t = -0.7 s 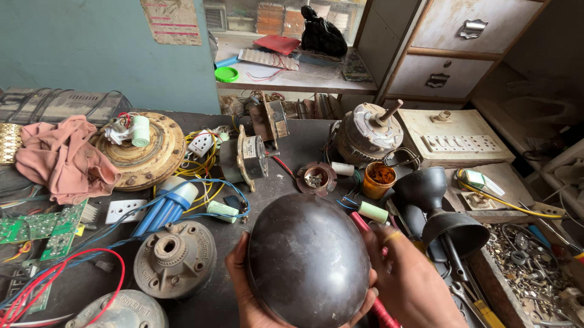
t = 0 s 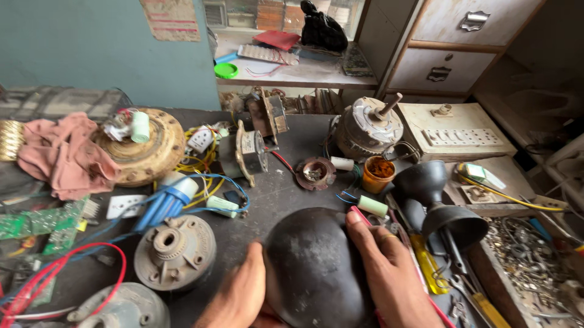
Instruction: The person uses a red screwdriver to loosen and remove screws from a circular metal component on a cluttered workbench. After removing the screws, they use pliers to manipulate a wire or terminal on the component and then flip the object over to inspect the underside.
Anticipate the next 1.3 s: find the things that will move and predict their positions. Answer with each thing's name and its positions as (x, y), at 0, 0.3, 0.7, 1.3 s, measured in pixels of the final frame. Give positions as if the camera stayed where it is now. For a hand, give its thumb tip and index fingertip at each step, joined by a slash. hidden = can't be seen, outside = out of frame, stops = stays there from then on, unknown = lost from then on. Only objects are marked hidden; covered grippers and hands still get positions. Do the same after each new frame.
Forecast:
left hand: (256, 235)/(258, 249) (271, 286)/(261, 236) (286, 250)/(283, 219) (294, 250)/(284, 232)
right hand: (356, 217)/(355, 230) (348, 226)/(355, 223) (348, 226)/(346, 230) (342, 226)/(347, 236)

